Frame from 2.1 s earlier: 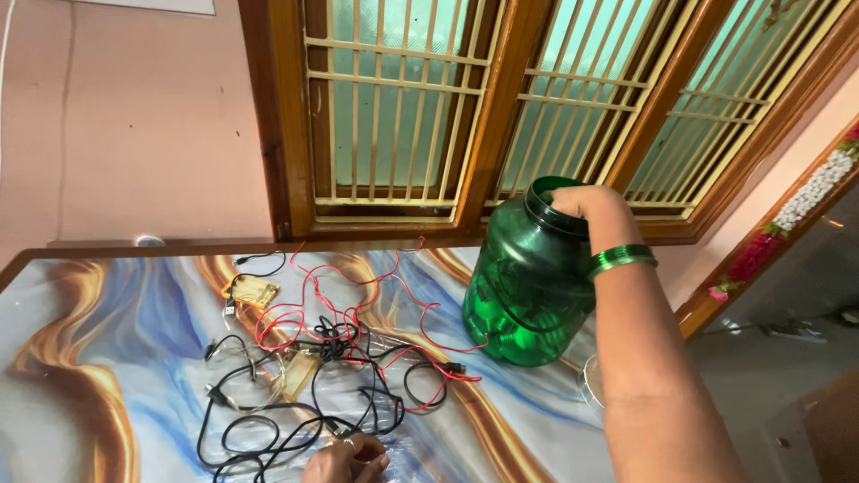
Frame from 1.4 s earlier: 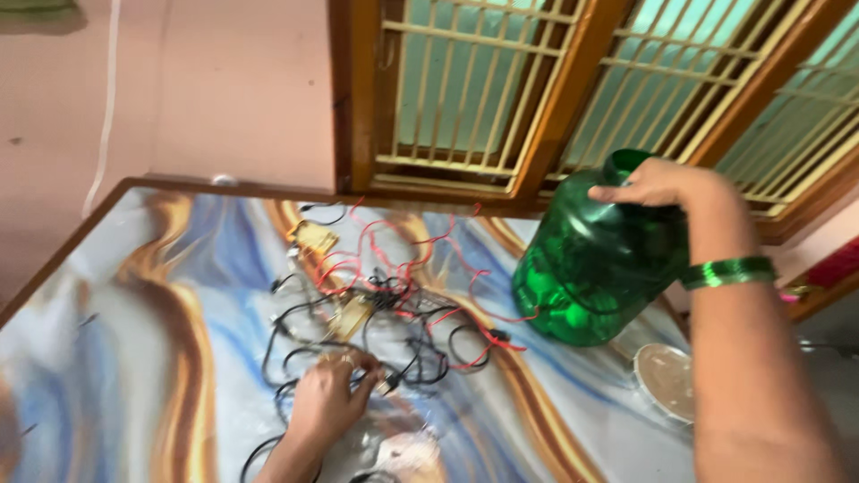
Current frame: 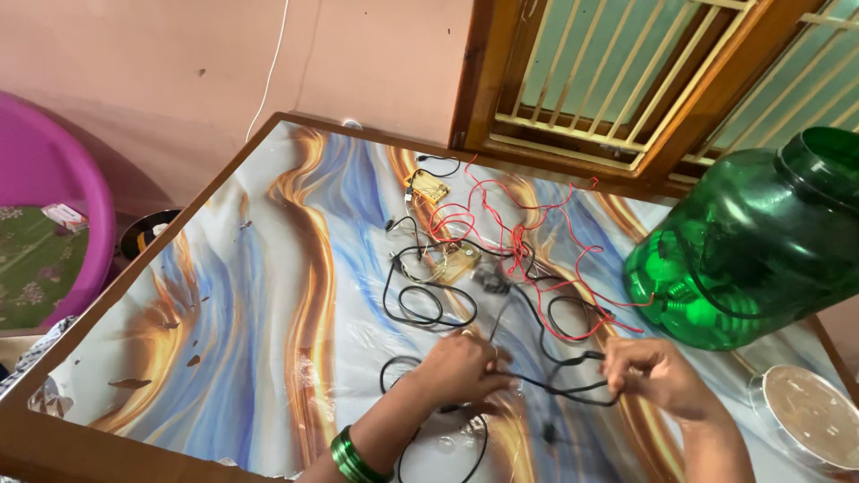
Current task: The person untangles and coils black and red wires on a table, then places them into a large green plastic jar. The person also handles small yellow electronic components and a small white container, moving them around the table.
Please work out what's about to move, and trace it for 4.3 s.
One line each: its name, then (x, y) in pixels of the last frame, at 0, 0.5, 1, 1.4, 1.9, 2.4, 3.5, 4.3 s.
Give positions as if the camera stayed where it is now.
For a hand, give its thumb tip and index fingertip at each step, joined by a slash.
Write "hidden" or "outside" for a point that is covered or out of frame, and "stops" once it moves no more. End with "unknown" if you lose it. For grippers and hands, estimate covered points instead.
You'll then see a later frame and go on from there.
long black cable: (544, 376) (510, 304) (511, 323) (500, 325) (531, 285) (508, 312) (493, 291) (543, 339)
left hand: (509, 385)/(506, 357) (493, 345)/(489, 324) (489, 345)/(494, 294) (479, 323)/(478, 313) (292, 248)/(297, 250) (275, 245)/(289, 239) (281, 235)/(302, 247) (444, 326)/(439, 315)
right hand: (613, 382)/(620, 390) (532, 351)/(538, 311) (527, 348)/(527, 335) (574, 328)/(579, 321) (750, 321)/(748, 328) (786, 325)/(790, 325) (638, 326)/(641, 315) (758, 336)/(757, 338)

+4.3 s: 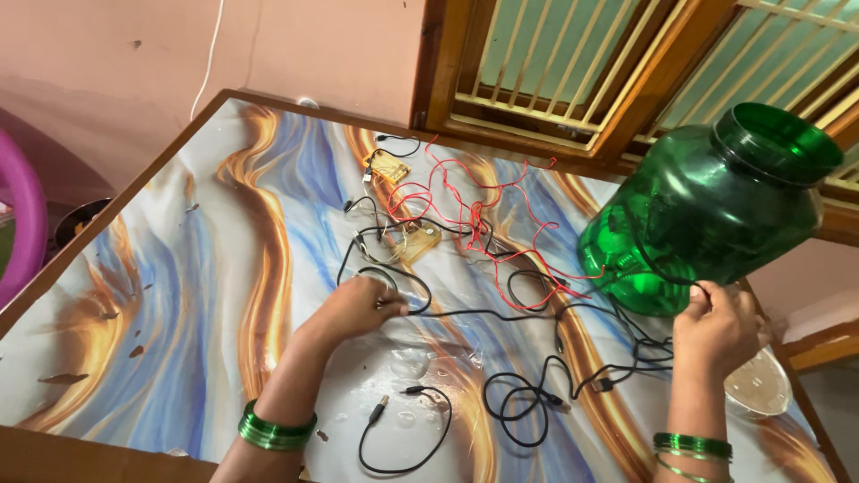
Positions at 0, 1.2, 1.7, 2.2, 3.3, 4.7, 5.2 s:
long black cable: (503, 315) (479, 328) (508, 323) (436, 333) (445, 328) (466, 276) (454, 293)
left hand: (405, 311)/(399, 300) (475, 335)/(473, 325) (487, 355)/(483, 375) (418, 277)/(428, 282) (428, 294)/(431, 299) (400, 295)/(402, 295) (296, 235)/(280, 249)
right hand: (699, 298)/(698, 299) (493, 342)/(492, 313) (542, 299)/(539, 298) (460, 373)/(464, 356) (487, 356)/(478, 337) (573, 306)/(571, 286) (667, 309)/(683, 289)

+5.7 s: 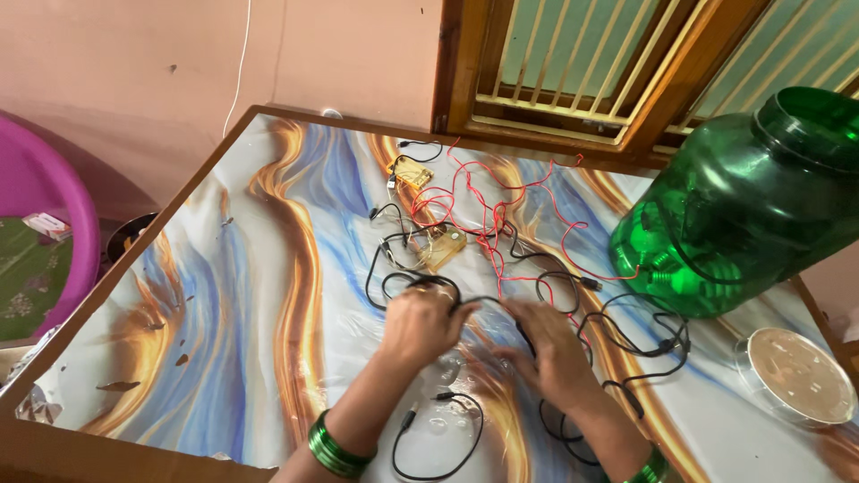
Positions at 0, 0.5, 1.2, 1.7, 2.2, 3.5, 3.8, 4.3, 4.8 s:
long black cable: (463, 298) (515, 353) (412, 295) (498, 335) (436, 279) (473, 275) (473, 276) (458, 313) (476, 326)
short black USB cable: (651, 346) (651, 346) (651, 346) hidden hidden (676, 361) (702, 340) (650, 339) (650, 339)
left hand: (479, 303)/(448, 309) (511, 380)/(487, 391) (349, 240)/(356, 217) (501, 356)/(473, 346) (396, 268)/(448, 254) (361, 255)/(352, 266) (297, 252)/(286, 278) (446, 306)/(445, 312) (487, 339)/(464, 338)
right hand: (500, 347)/(512, 295) (542, 325)/(536, 309) (509, 356)/(519, 355) (595, 294)/(600, 294) (487, 356)/(493, 354) (694, 303)/(714, 298) (712, 314)/(728, 299) (486, 370)/(495, 306) (549, 315)/(546, 312)

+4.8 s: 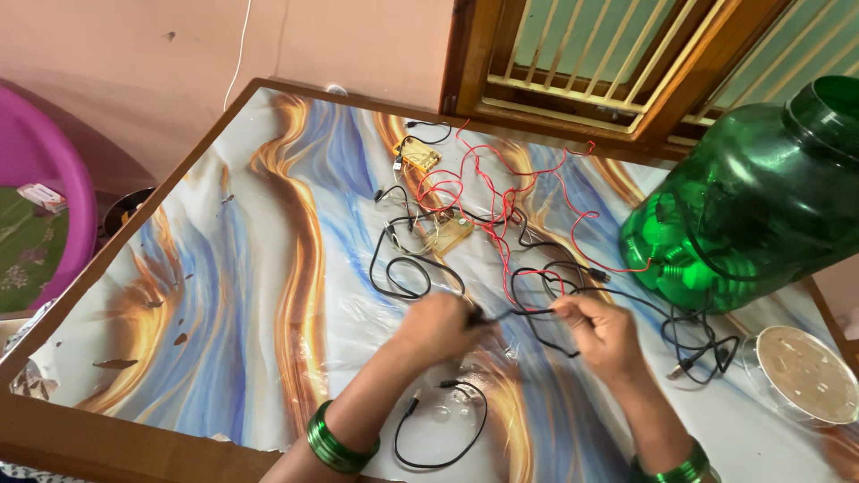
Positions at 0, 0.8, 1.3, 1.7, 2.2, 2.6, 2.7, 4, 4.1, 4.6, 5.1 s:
long black cable: (483, 318) (468, 273) (488, 323) (420, 258) (449, 278) (346, 237) (306, 232) (507, 359) (512, 356) (490, 328) (415, 255)
short black USB cable: (701, 349) (701, 349) (647, 350) (645, 346) (557, 362) (713, 358) (717, 370) (703, 350) stops
left hand: (494, 331)/(470, 330) (519, 357)/(486, 266) (489, 338)/(458, 336) (352, 245)/(432, 235) (480, 304)/(453, 300) (377, 236)/(356, 251) (327, 222)/(309, 242) (520, 390)/(499, 382) (512, 376)/(511, 387) (510, 339)/(495, 358) (445, 264)/(424, 270)
right hand: (558, 309)/(555, 306) (522, 340)/(516, 324) (640, 296)/(643, 282) (535, 320)/(533, 314) (549, 358)/(547, 345) (698, 334)/(696, 314) (745, 320)/(739, 308) (608, 296)/(595, 277) (623, 284)/(615, 274) (648, 279)/(640, 273) (599, 350)/(585, 347)

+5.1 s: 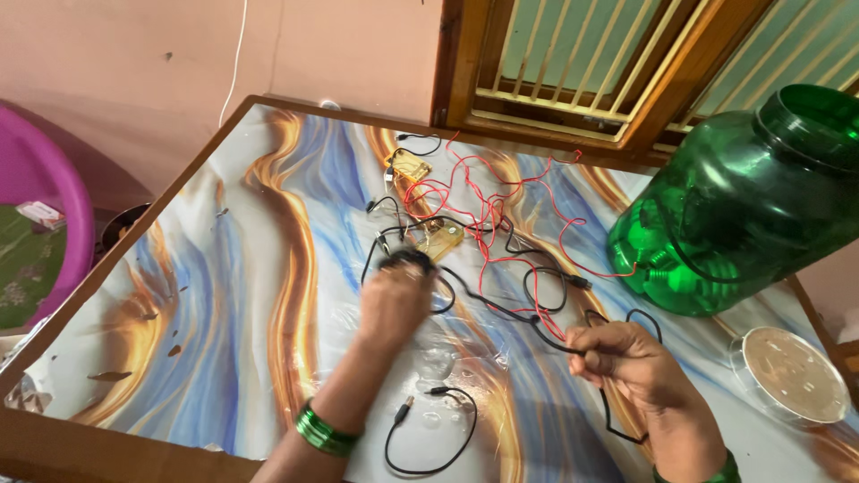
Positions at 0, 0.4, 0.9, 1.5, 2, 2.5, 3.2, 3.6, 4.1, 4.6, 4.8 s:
long black cable: (407, 263) (377, 247) (454, 299) (495, 355) (453, 277) (463, 290) (453, 279) (478, 332) (454, 289) (487, 341) (496, 369)
left hand: (437, 271)/(416, 278) (413, 257)/(390, 269) (494, 318)/(468, 324) (505, 368)/(491, 387) (442, 311)/(472, 250) (503, 363)/(470, 311) (445, 301)/(473, 259) (498, 369)/(472, 352) (404, 280)/(479, 275) (506, 390)/(473, 360) (508, 390)/(491, 402)
right hand: (588, 353)/(576, 350) (589, 326)/(589, 331) (505, 345)/(516, 312) (555, 307)/(554, 300) (507, 350)/(510, 348) (536, 346)/(529, 323) (496, 371)/(491, 361) (566, 344)/(541, 328) (546, 343)/(529, 338) (532, 365)/(522, 351) (555, 342)/(532, 324)

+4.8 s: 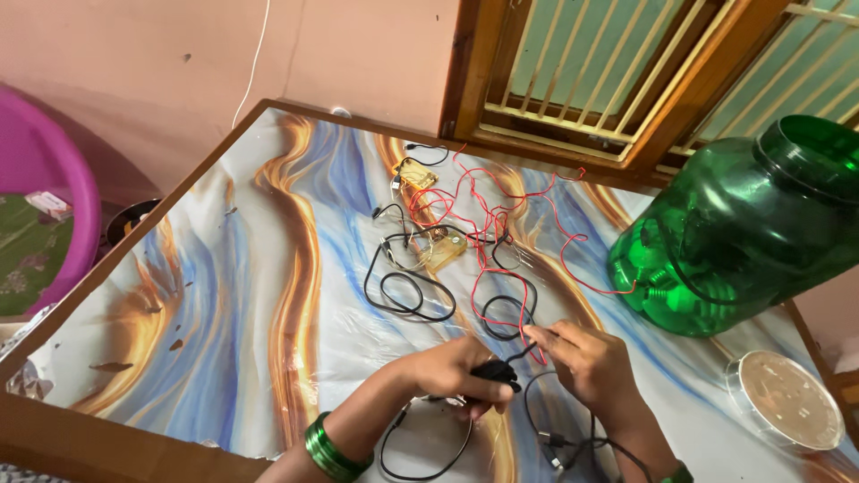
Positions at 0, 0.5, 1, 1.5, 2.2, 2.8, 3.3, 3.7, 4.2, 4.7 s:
long black cable: (494, 374) (454, 281) (448, 319) (455, 330) (445, 318) (440, 308) (455, 325) (466, 324) (476, 307) (498, 382)
short black USB cable: (557, 429) (557, 429) (593, 341) (599, 338) (611, 351) stops
left hand: (506, 395)/(488, 407) (487, 341)/(470, 288) (467, 335)/(430, 339) (463, 300)/(461, 345) (452, 288)/(452, 332) (442, 278)/(450, 320) (459, 298)/(461, 339) (432, 282)/(475, 326) (513, 389)/(468, 344) (505, 417)/(489, 416)
right hand: (553, 349)/(530, 330) (521, 371)/(505, 353) (609, 311)/(607, 310) (607, 328)/(604, 312) (642, 329)/(641, 316) (594, 354)/(584, 345) (687, 325)/(695, 283) (515, 331)/(501, 322) (510, 383)/(505, 377) (520, 361)/(514, 350)

